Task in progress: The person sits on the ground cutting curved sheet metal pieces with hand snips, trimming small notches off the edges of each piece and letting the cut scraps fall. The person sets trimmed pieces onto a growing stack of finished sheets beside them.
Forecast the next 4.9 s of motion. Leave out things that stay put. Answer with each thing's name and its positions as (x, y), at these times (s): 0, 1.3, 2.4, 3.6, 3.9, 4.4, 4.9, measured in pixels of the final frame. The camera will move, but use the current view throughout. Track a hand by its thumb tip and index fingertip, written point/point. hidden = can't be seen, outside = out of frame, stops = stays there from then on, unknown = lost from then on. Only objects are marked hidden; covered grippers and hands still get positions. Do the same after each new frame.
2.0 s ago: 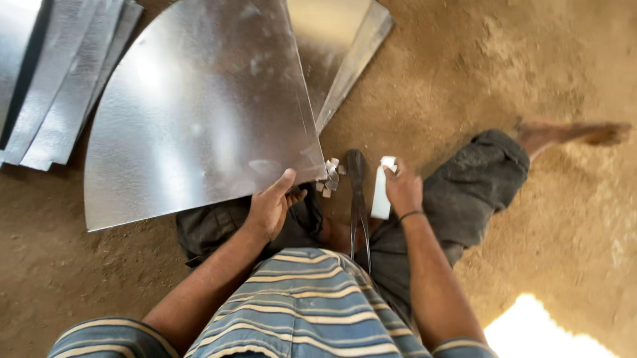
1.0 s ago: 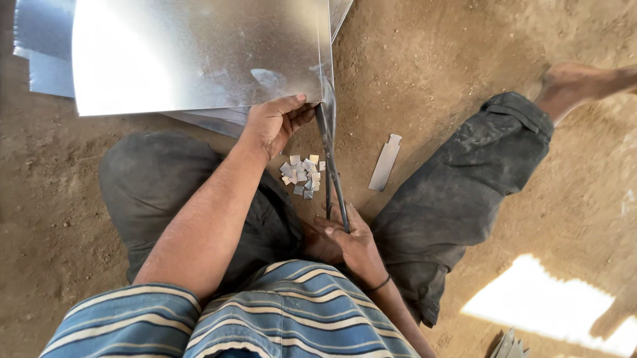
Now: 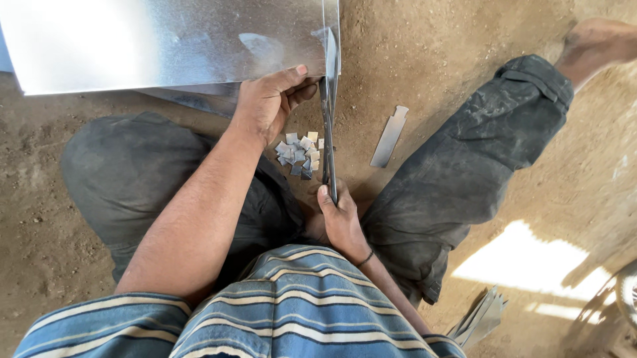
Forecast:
quarter-circle metal sheet: (179, 40) (188, 32) (276, 6) (276, 12) (277, 10) (310, 12) (310, 12)
long metal hand snips: (328, 119) (335, 134) (286, 83) (287, 80) (284, 78) (311, 139) (374, 165)
small square metal scrap: hidden hidden hidden hidden hidden (290, 99) (347, 158)
left hand: (300, 69)/(305, 68) (310, 70)/(306, 67) (254, 36)/(258, 39) (254, 34)/(262, 49) (251, 21)/(253, 39) (280, 61)/(285, 89) (319, 152)/(298, 148)
right hand: (320, 187)/(320, 187) (328, 221)/(321, 193) (310, 159)/(312, 122) (306, 149)/(307, 150) (301, 146)/(309, 147) (318, 206)/(311, 198) (354, 214)/(361, 189)

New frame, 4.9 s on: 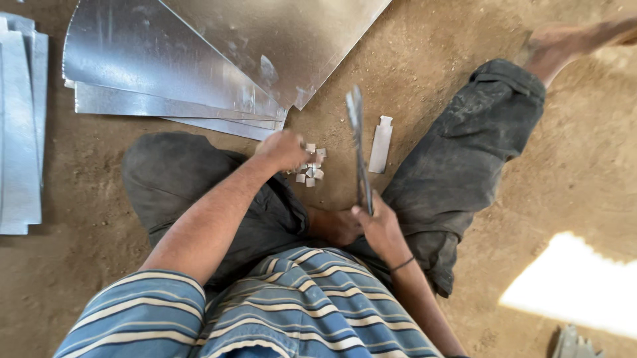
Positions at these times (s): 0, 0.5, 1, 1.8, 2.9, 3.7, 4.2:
quarter-circle metal sheet: (284, 40) (284, 6) (283, 22) (153, 126) (151, 132) (151, 132) (158, 134)
long metal hand snips: (360, 154) (333, 125) stops
notched metal marking strip: (380, 145) (381, 139) (384, 149) (311, 195) (296, 192) (301, 199) (289, 138)
small square metal scrap: (323, 138) (363, 180) stops
left hand: (317, 156)/(301, 157) outside (204, 60)/(208, 71) (251, 202)/(260, 191) (253, 200)/(263, 189) (253, 195)/(262, 186) (256, 201)/(265, 192)
right hand: (355, 209)/(361, 189) (376, 137)/(402, 130) (385, 140)/(386, 133) (315, 202)/(305, 196) (307, 201)/(293, 189) (307, 208)/(294, 204) (293, 138)/(286, 134)

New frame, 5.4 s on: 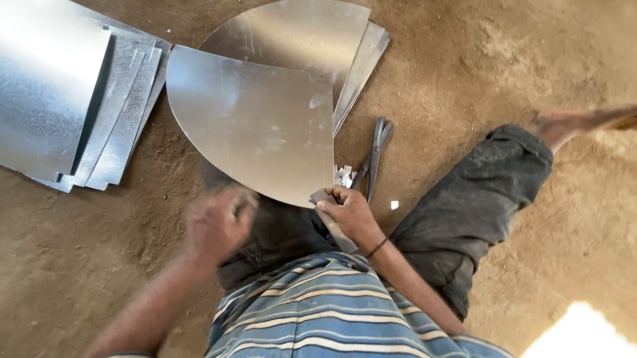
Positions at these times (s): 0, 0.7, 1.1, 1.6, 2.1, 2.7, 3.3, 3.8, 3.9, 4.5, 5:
quarter-circle metal sheet: (259, 124) (235, 202) (243, 197) (242, 192) (237, 191) (240, 191) (229, 190) (220, 212) (217, 213) (243, 100) (204, 58)
notched metal marking strip: (331, 219) (371, 158) (363, 152) (359, 190) (363, 142) (363, 139) (338, 183) (330, 157) (331, 156) (340, 147) (330, 194)
left hand: (249, 203)/(249, 198) (291, 255)/(289, 247) (321, 136)/(313, 94) (317, 138)/(302, 130) (317, 140)/(297, 136) (317, 141)/(298, 135) (299, 136)/(290, 110) (156, 274)/(164, 269) (150, 277)/(160, 270) (229, 170)/(232, 191) (212, 139)/(229, 152)
right hand: (320, 205)/(319, 196) (360, 148)/(360, 147) (362, 158)/(359, 147) (341, 193)/(340, 185) (355, 140)/(356, 138) (362, 139)/(355, 134) (341, 188)/(339, 183) (331, 155)/(327, 149) (331, 154)/(328, 148) (344, 152)/(339, 144) (333, 206)/(328, 197)

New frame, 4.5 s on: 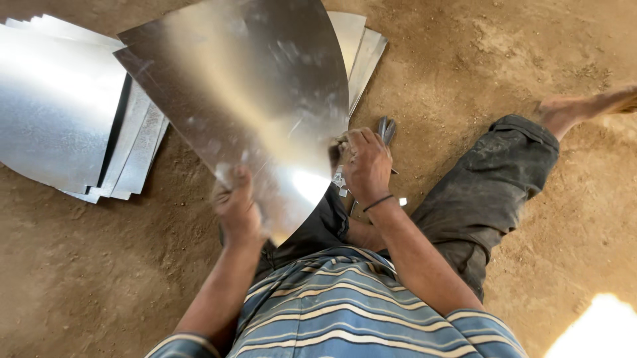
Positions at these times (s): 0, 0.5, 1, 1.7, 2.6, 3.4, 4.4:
quarter-circle metal sheet: (254, 104) (217, 70) (245, 130) (245, 138) (293, 81) (306, 112) (308, 121)
long metal hand snips: (384, 137) (384, 137) (384, 137) (384, 137) (381, 155) stops
notched metal marking strip: (345, 144) (338, 186) (375, 213) (369, 202) (408, 174) stops
left hand: (244, 168)/(248, 189) (227, 141)/(243, 154) (318, 180)/(326, 176) (319, 177)/(330, 177) (338, 124)/(341, 128) (361, 128)/(366, 132) (361, 128)/(366, 131)
right hand: (349, 148)/(345, 140) (342, 195)/(336, 186) (371, 185)/(379, 182) (365, 182)/(372, 183) (357, 195)/(385, 189) (377, 220)/(388, 193) (371, 215)/(376, 217)

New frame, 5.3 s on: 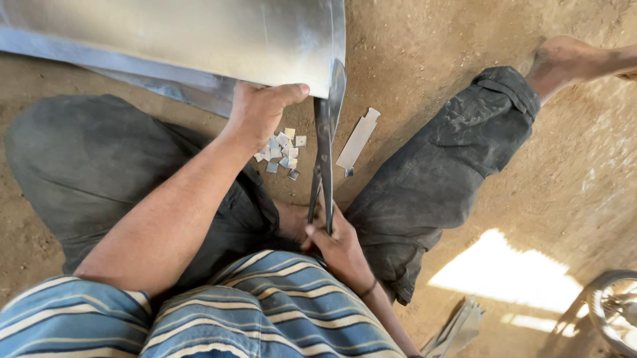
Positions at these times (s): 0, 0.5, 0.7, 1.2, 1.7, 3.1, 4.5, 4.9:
quarter-circle metal sheet: (199, 38) outside outside (254, 1) (257, 5) outside outside outside
long metal hand snips: (324, 147) (291, 119) (279, 100) (277, 87) (277, 85) (282, 81) (281, 207) (349, 182)
left hand: (307, 88)/(301, 72) (224, 21)/(226, 23) (237, 38)/(236, 47) (237, 35)/(239, 45) (238, 34)/(240, 44) (250, 41)/(254, 54) (237, 2)/(234, 33) outside
right hand: (311, 229)/(314, 200) (314, 187)/(312, 162) (303, 165)/(303, 130) (305, 160)/(304, 125) (303, 159)/(304, 125) (299, 144)/(297, 149) (317, 261)/(308, 251) (334, 228)/(327, 215)

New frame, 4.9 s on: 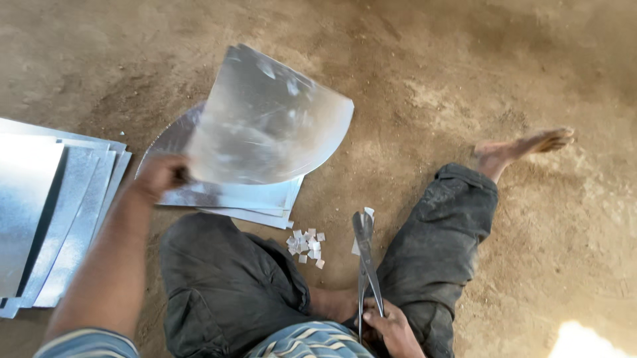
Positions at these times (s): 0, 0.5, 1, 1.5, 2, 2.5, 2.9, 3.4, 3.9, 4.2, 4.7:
quarter-circle metal sheet: (264, 119) (246, 139) (230, 147) (244, 181) (248, 190) (258, 194) (257, 195) (260, 195) (259, 193) (262, 174) (274, 158)
long metal hand snips: (367, 266) (369, 250) (337, 248) (319, 233) (320, 232) (319, 229) (324, 234) (322, 237) (320, 232) (323, 239) (315, 228)
left hand: (196, 148)/(197, 160) (316, 181)/(322, 187) (279, 188)/(286, 190) (290, 199)/(296, 201) (288, 199)/(294, 201) (288, 198)/(295, 200) (288, 198)/(294, 200) (289, 199)/(294, 202) (288, 199)/(292, 200) (292, 196)/(288, 194) (265, 186)/(262, 187)
right hand: (367, 314)/(360, 306) (364, 304)/(364, 283) (343, 301)/(341, 289) (324, 283)/(327, 260) (326, 282)/(331, 258) (322, 276)/(329, 259) (323, 284)/(328, 288) (320, 290)/(327, 295) (319, 283)/(324, 283) (335, 296)/(329, 271) (340, 269)/(339, 262)

